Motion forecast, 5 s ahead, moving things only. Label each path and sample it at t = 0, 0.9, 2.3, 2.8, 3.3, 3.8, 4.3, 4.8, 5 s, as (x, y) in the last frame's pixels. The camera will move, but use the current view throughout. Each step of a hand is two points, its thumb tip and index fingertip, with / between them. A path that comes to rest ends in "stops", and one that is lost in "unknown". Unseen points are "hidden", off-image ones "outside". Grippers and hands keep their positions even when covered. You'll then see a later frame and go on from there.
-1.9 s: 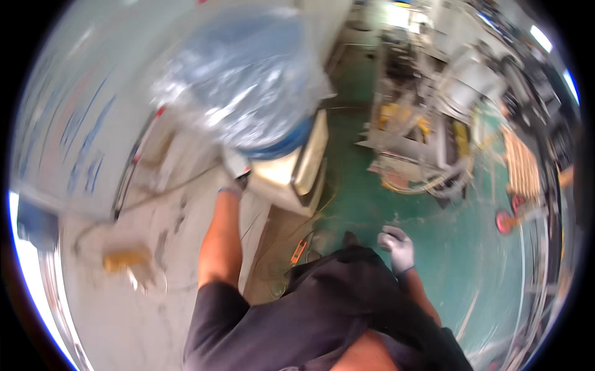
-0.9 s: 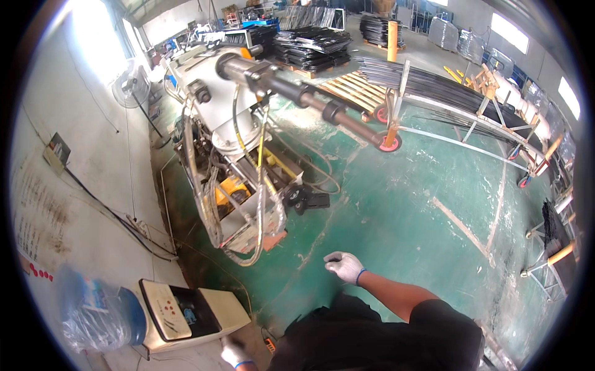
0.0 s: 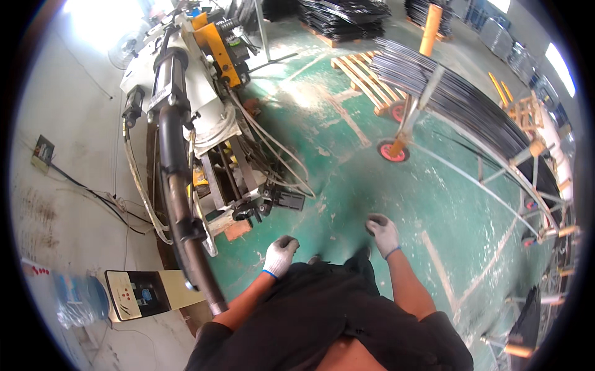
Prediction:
tape measure: hidden hidden (254, 40) (239, 26) (231, 25) (229, 28) (229, 33) (252, 38) (274, 56)
left hand: (294, 240)/(295, 244) (270, 62)/(265, 63) (262, 37)/(245, 43) (249, 39)/(248, 39) (243, 31)/(242, 31) (239, 30)/(239, 32) (239, 31)/(237, 36) (264, 41)/(264, 46) (285, 58)/(287, 64)
right hand: (368, 222)/(367, 218) (345, 108)/(343, 107) (254, 37)/(252, 40) (232, 15)/(231, 18) (221, 19)/(220, 21) (219, 19)/(218, 22) (219, 18)/(218, 20) (233, 24)/(232, 26) (254, 47)/(255, 49)

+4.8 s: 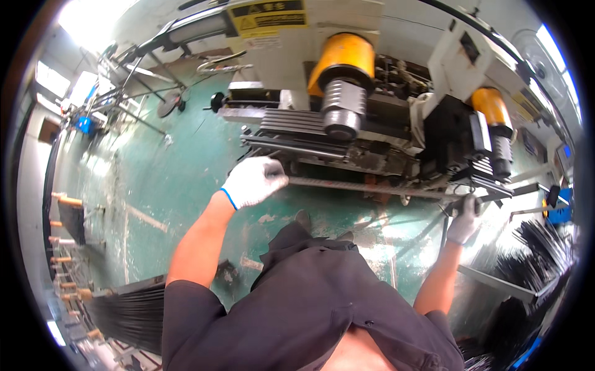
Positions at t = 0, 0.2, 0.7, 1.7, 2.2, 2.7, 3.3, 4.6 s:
tape measure: (358, 187) (299, 203) (221, 177) (220, 88) (264, 86) (270, 83) stops
left hand: (284, 181)/(278, 176) (253, 199)/(250, 197) (193, 188)/(192, 192) (193, 93)/(192, 97) (240, 78)/(239, 80) (246, 80)/(246, 79) stops
right hand: (470, 195)/(467, 193) (376, 201)/(375, 202) (301, 192)/(303, 196) (200, 131)/(203, 135) (212, 107)/(222, 118) (225, 100)/(226, 97) (210, 95)/(209, 95) (215, 93)/(215, 94)

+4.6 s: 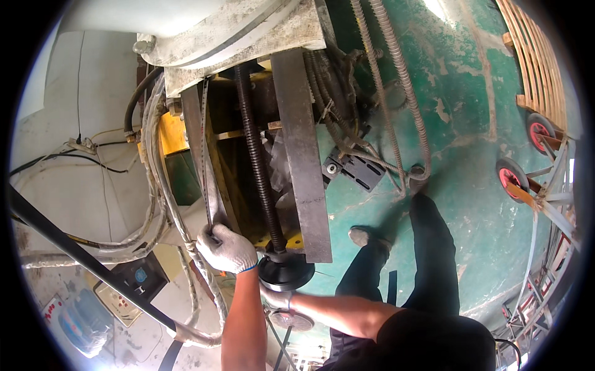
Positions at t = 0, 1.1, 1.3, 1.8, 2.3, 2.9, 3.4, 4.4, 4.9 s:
tape measure: (205, 162) (325, 250) (572, 142) hidden hidden hidden hidden hidden hidden
left hand: (212, 229)/(209, 227) (339, 280)/(345, 280) (517, 277)/(511, 271) unknown
right hand: (261, 278)/(263, 275) (474, 256)/(460, 238) unknown

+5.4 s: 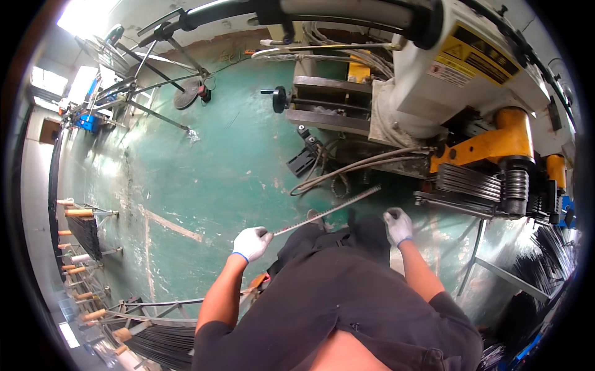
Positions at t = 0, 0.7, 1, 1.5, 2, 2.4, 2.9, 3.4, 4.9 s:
tape measure: (324, 213) (222, 168) (207, 144) (211, 159) (213, 164) (218, 171) (275, 179) (350, 216) (519, 224)
left hand: (272, 234)/(267, 235) (197, 205)/(197, 213) (177, 176)/(175, 184) (179, 164)/(175, 167) (185, 164)/(182, 166) (189, 167)/(187, 169) (221, 160)/(218, 164) (274, 186)/(273, 184) (464, 219)/(463, 217)
right hand: (387, 214)/(390, 212) (259, 117)/(260, 108) (265, 99)/(268, 93) (262, 94)/(265, 95) (268, 95)/(270, 96) (261, 110)/(265, 107) (267, 187)/(274, 193) (345, 230)/(345, 225) (546, 228)/(546, 225)

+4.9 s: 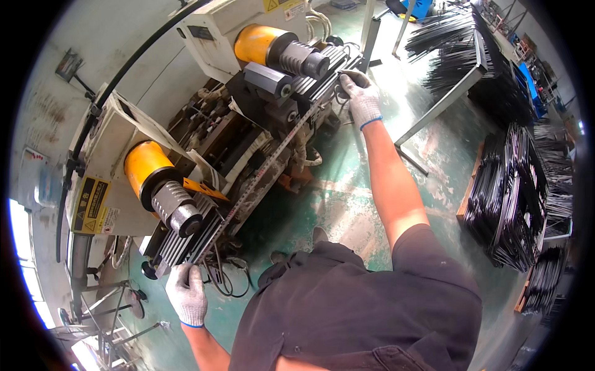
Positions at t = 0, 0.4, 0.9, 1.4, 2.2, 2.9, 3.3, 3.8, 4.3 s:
tape measure: (263, 170) (255, 160) (239, 173) (235, 180) (238, 175) (238, 176) (236, 178) (237, 178) (241, 179)
left hand: (194, 270)/(194, 268) (188, 263)/(188, 263) (185, 255)/(184, 257) (184, 252)/(182, 249) stops
right hand: (343, 77)/(341, 74) (332, 68)/(330, 66) (338, 64)/(337, 61) (343, 61)/(342, 58) (343, 60)/(341, 60) (343, 60)/(341, 59) (342, 60)/(340, 59) (342, 60)/(340, 60) (347, 59)/(345, 59)

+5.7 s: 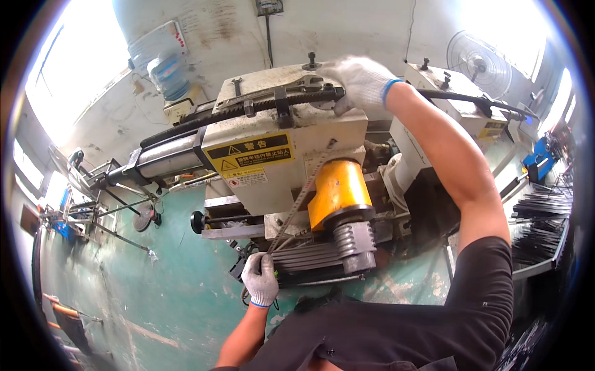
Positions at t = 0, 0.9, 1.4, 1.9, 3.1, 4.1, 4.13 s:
tape measure: (297, 204) (303, 205) (310, 206) stops
right hand: (337, 90)/(336, 57) (329, 69)/(333, 40) (325, 69)/(331, 40) (317, 75)/(321, 46) (236, 86)/(242, 83) (246, 83)/(252, 80) (249, 81)/(249, 81)

